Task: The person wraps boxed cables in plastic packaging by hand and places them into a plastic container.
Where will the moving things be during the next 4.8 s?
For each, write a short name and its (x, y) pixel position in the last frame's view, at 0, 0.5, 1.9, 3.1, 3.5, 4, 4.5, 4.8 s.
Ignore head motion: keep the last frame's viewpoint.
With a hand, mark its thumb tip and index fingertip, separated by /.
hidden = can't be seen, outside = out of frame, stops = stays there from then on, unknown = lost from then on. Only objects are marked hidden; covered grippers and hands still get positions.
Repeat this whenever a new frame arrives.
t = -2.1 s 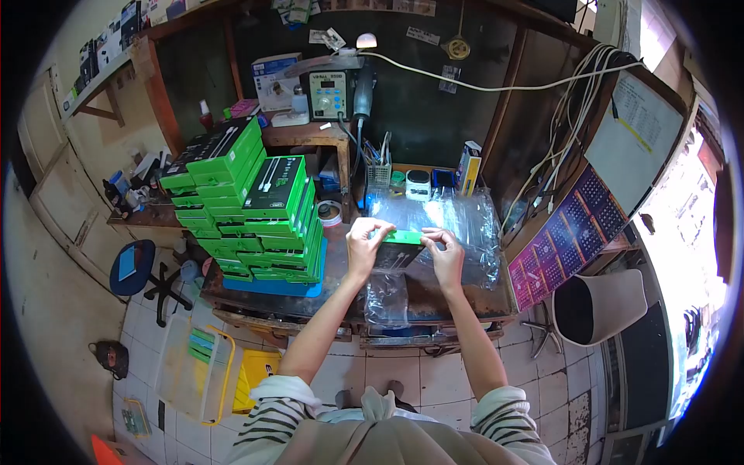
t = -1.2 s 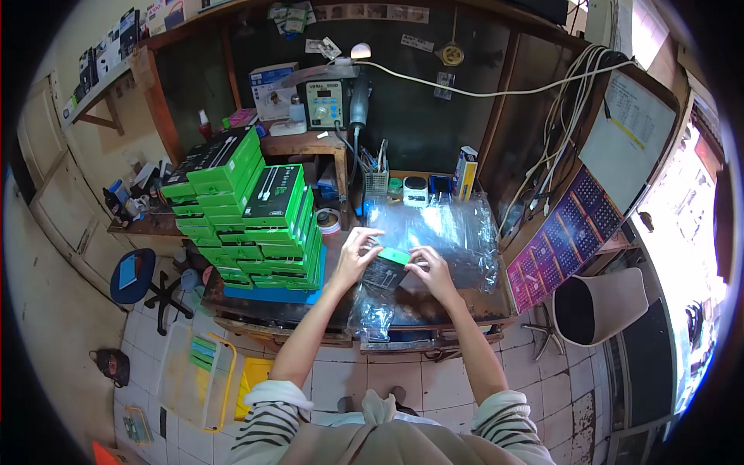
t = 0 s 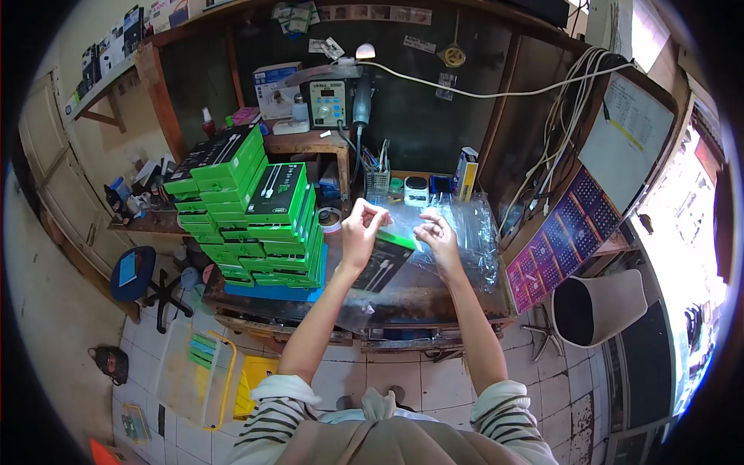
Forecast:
green and black cable box: (384, 260) (393, 264) (397, 279) (368, 290) (251, 383) (179, 388) (188, 367) (196, 364)
clear plastic sleeve: (379, 267) (391, 243) (397, 277) (368, 290) (251, 383) (179, 388) (188, 367) (196, 364)
left hand: (385, 212)/(380, 215) (376, 214)/(358, 186) (383, 247)/(372, 235) (360, 299)/(348, 299) (244, 389)/(243, 387) (187, 402)/(187, 399) (197, 374)/(194, 372) (204, 370)/(201, 370)
right hand: (415, 229)/(420, 218) (411, 205)/(413, 200) (415, 257)/(417, 266) (382, 294)/(386, 290) (268, 388)/(271, 379) (186, 390)/(190, 382) (193, 372)/(195, 363) (204, 373)/(205, 364)

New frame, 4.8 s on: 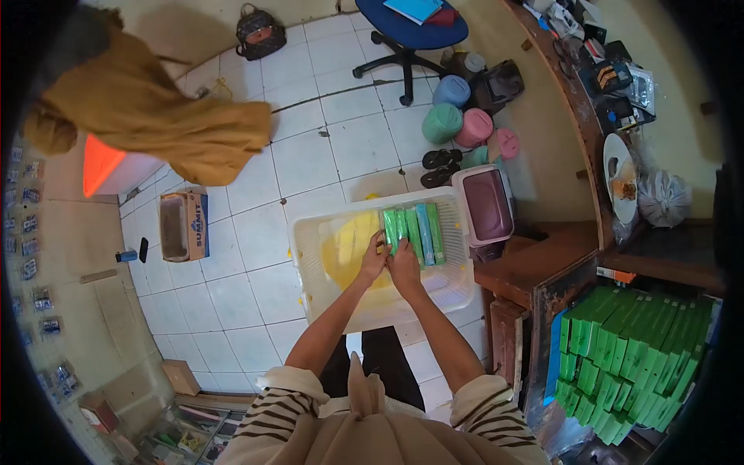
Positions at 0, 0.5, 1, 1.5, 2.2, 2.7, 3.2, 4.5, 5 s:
green and black cable box: (391, 230) (390, 227) (394, 249) stops
clear plastic sleeve: (391, 230) (390, 227) (394, 249) stops
green and black cable box: (648, 400) (648, 400) (648, 400) (648, 400) (637, 424) (551, 427) (548, 434) (542, 428) (542, 428)
clear plastic sleeve: hidden hidden hidden hidden hidden hidden hidden (563, 459) outside
left hand: (389, 244)/(381, 229) (393, 247)/(382, 227) (406, 326)/(407, 319) (563, 444)/(573, 436) (603, 451)/(620, 444) (530, 438)/(548, 420) (536, 445)/(558, 434) (580, 452)/(579, 451) (565, 463)/(568, 458)
right hand: (387, 253)/(400, 247) (395, 258)/(404, 250) (436, 372)/(436, 371) outside/(576, 464) (616, 448)/(625, 433) (533, 446)/(542, 440) (536, 445)/(542, 443) (556, 461)/(554, 459) outside

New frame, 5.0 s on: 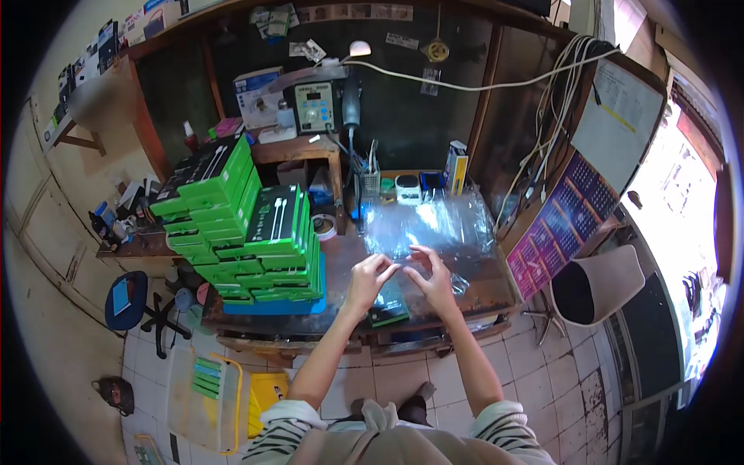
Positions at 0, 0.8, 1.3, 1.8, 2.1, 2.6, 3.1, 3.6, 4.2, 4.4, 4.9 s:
green and black cable box: (387, 302) (387, 302) (387, 302) (378, 291) (379, 291) (415, 270) (449, 233) (441, 194) (425, 215) (422, 224) (413, 226)
clear plastic sleeve: (413, 282) (369, 303) (343, 297) (332, 285) (333, 288) (350, 288) (360, 283) (379, 284) (370, 299) stops
left hand: (395, 267)/(388, 264) (359, 280)/(348, 281) (328, 262)/(322, 264) (329, 262)/(320, 262) (331, 263)/(324, 260) (357, 260)/(348, 257) (378, 262)/(379, 254) (397, 272)/(401, 263) (377, 266)/(377, 260) (365, 266)/(368, 258) (375, 275)/(374, 267)
right hand: (406, 269)/(412, 248) (406, 271)/(406, 276) (406, 273)/(410, 261) (371, 313)/(400, 294) (389, 291)/(406, 268) (416, 267)/(425, 239) (450, 245)/(448, 241) (433, 218)/(434, 195) (426, 243)/(423, 221) (425, 251)/(422, 227) (419, 253)/(416, 230)

